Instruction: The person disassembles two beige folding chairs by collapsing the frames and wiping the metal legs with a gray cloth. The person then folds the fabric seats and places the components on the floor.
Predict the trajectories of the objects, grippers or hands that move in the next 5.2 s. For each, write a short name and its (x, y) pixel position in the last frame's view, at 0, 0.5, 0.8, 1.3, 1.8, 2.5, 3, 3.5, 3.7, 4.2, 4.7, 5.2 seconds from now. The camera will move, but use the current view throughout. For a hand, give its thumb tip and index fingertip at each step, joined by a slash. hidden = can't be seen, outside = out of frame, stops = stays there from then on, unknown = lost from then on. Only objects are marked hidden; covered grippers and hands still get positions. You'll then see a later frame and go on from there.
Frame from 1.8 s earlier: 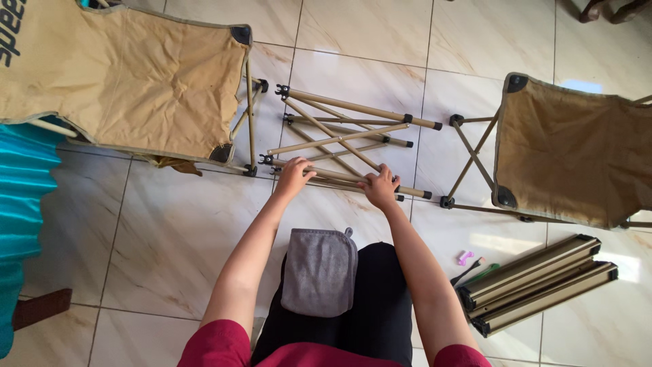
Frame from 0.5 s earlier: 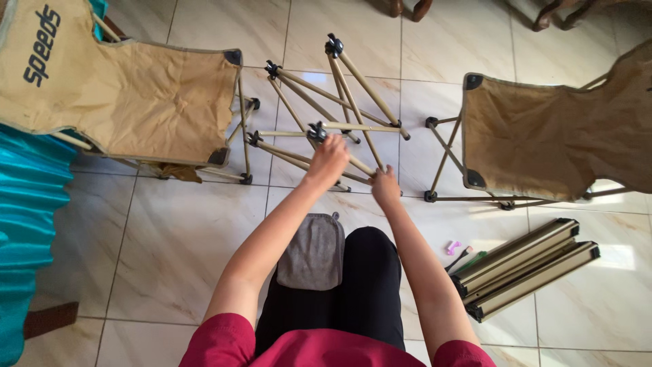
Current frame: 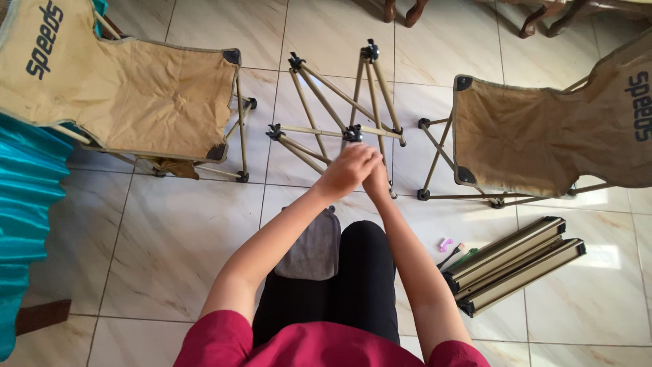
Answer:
folding metal leg frame: (339, 120) (347, 126) (348, 125) (352, 134) (351, 132) (353, 131) (355, 132) (353, 132) (354, 132) (356, 133) (355, 139) (356, 154)
left hand: (366, 166)/(374, 157) (308, 140)/(293, 129) (311, 146)/(296, 134) (325, 154)/(306, 132) (322, 162)/(305, 129) (326, 158)/(314, 132) (333, 152)/(323, 126) (345, 152)/(333, 126) (353, 153)/(342, 125) (354, 152)/(345, 125) (350, 153)/(344, 139) (337, 150)/(335, 131)
right hand: (360, 164)/(366, 158) (377, 161)/(381, 159) (379, 162)/(383, 158) (372, 169)/(376, 168) (382, 169)/(406, 141) (369, 166)/(392, 142) (367, 158)/(390, 139) (358, 155)/(377, 139) (354, 154)/(371, 140) (350, 156)/(367, 139) (348, 158)/(369, 146) (348, 178)/(360, 164)

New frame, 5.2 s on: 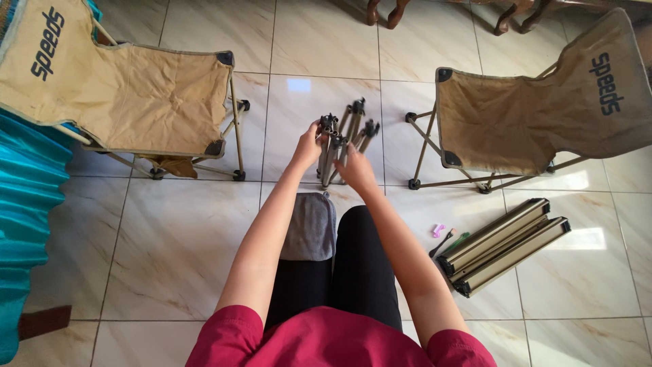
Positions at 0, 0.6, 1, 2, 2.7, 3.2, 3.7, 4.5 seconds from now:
folding metal leg frame: (343, 140) (343, 147) (344, 149) (341, 149) (344, 149) (346, 136) (347, 130) (371, 159)
left hand: (325, 136)/(322, 118) (334, 161)/(318, 123) (331, 159)/(322, 127) (325, 163)/(317, 142) (324, 169)/(324, 162) (326, 162)/(324, 155) (331, 142)/(330, 137) (358, 147)/(352, 145)
right hand: (336, 162)/(348, 148) (354, 168)/(361, 161) (357, 157)/(373, 138) (354, 160)/(366, 145) (352, 174)/(354, 168) (356, 160)/(357, 155) (360, 142)/(366, 138) (389, 142)/(392, 144)

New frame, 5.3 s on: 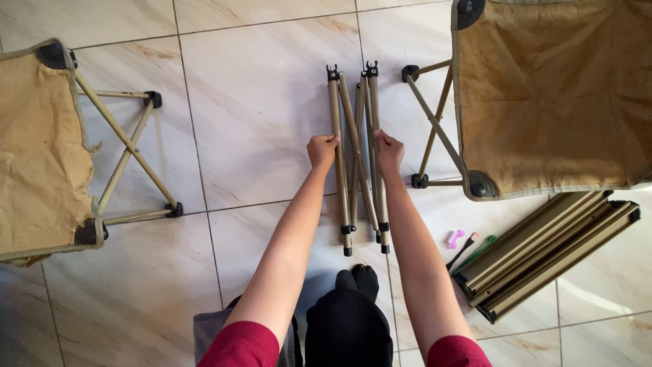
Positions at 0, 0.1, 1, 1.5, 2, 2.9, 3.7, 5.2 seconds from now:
folding metal leg frame: (359, 158) (358, 158) (354, 163) (367, 176) (369, 168) stops
gray cloth: (212, 334) (212, 334) (212, 334) (212, 334) (212, 334) (212, 334) (278, 317) outside
left hand: (338, 139)/(334, 139) (339, 138)/(334, 137) (339, 146)/(336, 147) (335, 141)/(334, 155) (324, 160)/(332, 162) (243, 272)/(237, 255) (249, 305)/(249, 305) outside/(225, 340)
right hand: (377, 133)/(382, 132) (374, 134)/(380, 133) (368, 149)/(371, 140) (363, 155)/(362, 146) (343, 185)/(338, 171) (293, 259)/(301, 235) (290, 300)/(310, 274) (292, 354)/(289, 318)

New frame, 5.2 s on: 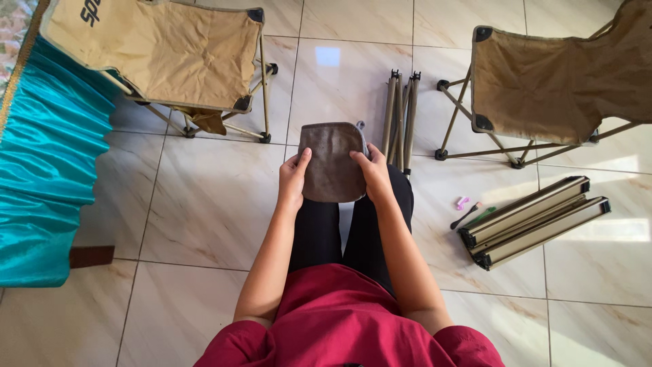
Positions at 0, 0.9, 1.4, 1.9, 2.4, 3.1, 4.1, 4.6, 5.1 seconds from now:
gray cloth: (333, 162) (357, 158) (355, 159) (332, 141) (325, 95) (316, 33) (309, 37) (273, 75) (231, 41)
left hand: (308, 150)/(314, 156) (329, 145)/(334, 152) (334, 143)/(339, 154) (320, 135)/(323, 152) (309, 109)/(315, 122) (300, 68)/(305, 83) (288, 69)/(294, 83) (261, 106)/(268, 116) (259, 113)/(232, 99)
right hand: (354, 152)/(352, 145) (377, 148)/(374, 147) (380, 148)/(379, 148) (363, 141)/(364, 142) (353, 108)/(353, 112) (342, 67)/(341, 75) (333, 56)/(328, 60) (301, 84)/(299, 88) (256, 82)/(260, 72)

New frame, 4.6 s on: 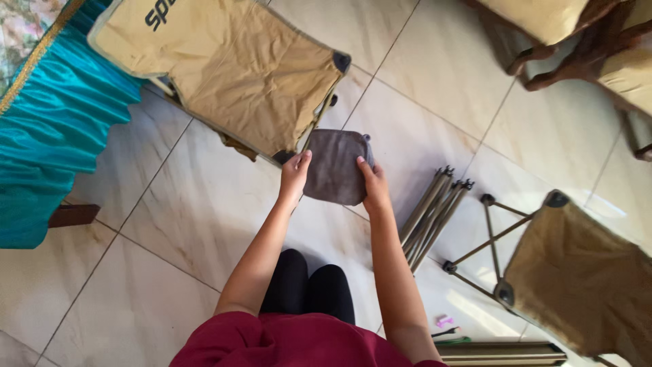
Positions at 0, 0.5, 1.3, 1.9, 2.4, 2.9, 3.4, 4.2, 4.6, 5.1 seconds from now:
gray cloth: (337, 167) (323, 106) (287, 138) (289, 151) (320, 151) (323, 154) (331, 143) (344, 155) (345, 155) (343, 171)
beige folding chair: (239, 66) (239, 66) (251, 60) (269, 78) (275, 81) (280, 79) (278, 71) (311, 73) (320, 73) (339, 80)
left hand: (308, 153)/(310, 163) (303, 152)/(282, 128) (287, 173)/(283, 151) (272, 195)/(277, 172) (282, 198)/(280, 170) (275, 192)/(279, 166) (272, 184)/(277, 157) (274, 175)/(281, 150) (275, 171)/(282, 146) (271, 164)/(283, 142)
right hand: (360, 159)/(355, 157) (315, 127)/(324, 117) (286, 172)/(284, 149) (300, 161)/(307, 153) (337, 147)/(342, 134) (343, 151)/(347, 144) (351, 139)/(358, 132) (363, 156)/(372, 149) (364, 159)/(374, 152) (362, 177)/(371, 170)

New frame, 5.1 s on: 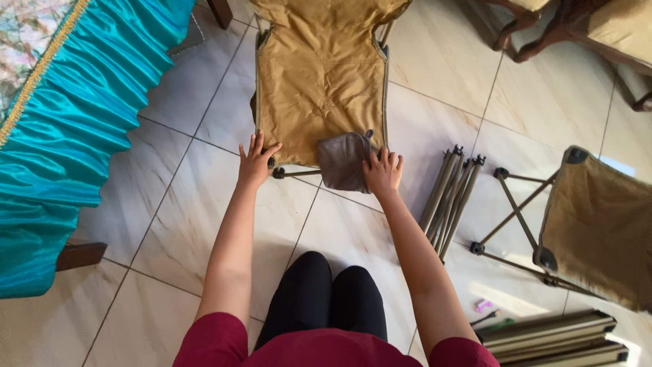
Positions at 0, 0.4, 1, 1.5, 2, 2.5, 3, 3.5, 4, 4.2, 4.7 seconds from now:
gray cloth: (344, 161) (351, 180) (360, 204) (361, 195) (389, 147) (305, 169) (334, 174) (384, 189) (405, 165) (392, 182) (351, 187)
beige folding chair: (322, 69) (337, 91) (350, 122) (349, 119) (357, 116) stops
left hand: (273, 169)/(280, 145) (280, 179)/(289, 155) (284, 190)/(300, 173) (287, 193)/(299, 169) (302, 192)/(295, 162) (305, 192)/(296, 161) (323, 193)/(328, 175) (340, 192)/(337, 170) (331, 196)/(333, 177) (331, 199)/(331, 176) (350, 194)/(347, 181)
right hand: (363, 162)/(372, 154) (371, 183)/(380, 176) (379, 207)/(391, 201) (378, 198)/(389, 194) (374, 168)/(389, 156) (316, 185)/(314, 172) (356, 174)/(352, 168) (397, 190)/(412, 184) (414, 192)/(416, 174) (385, 205)/(381, 184) (352, 195)/(356, 191)

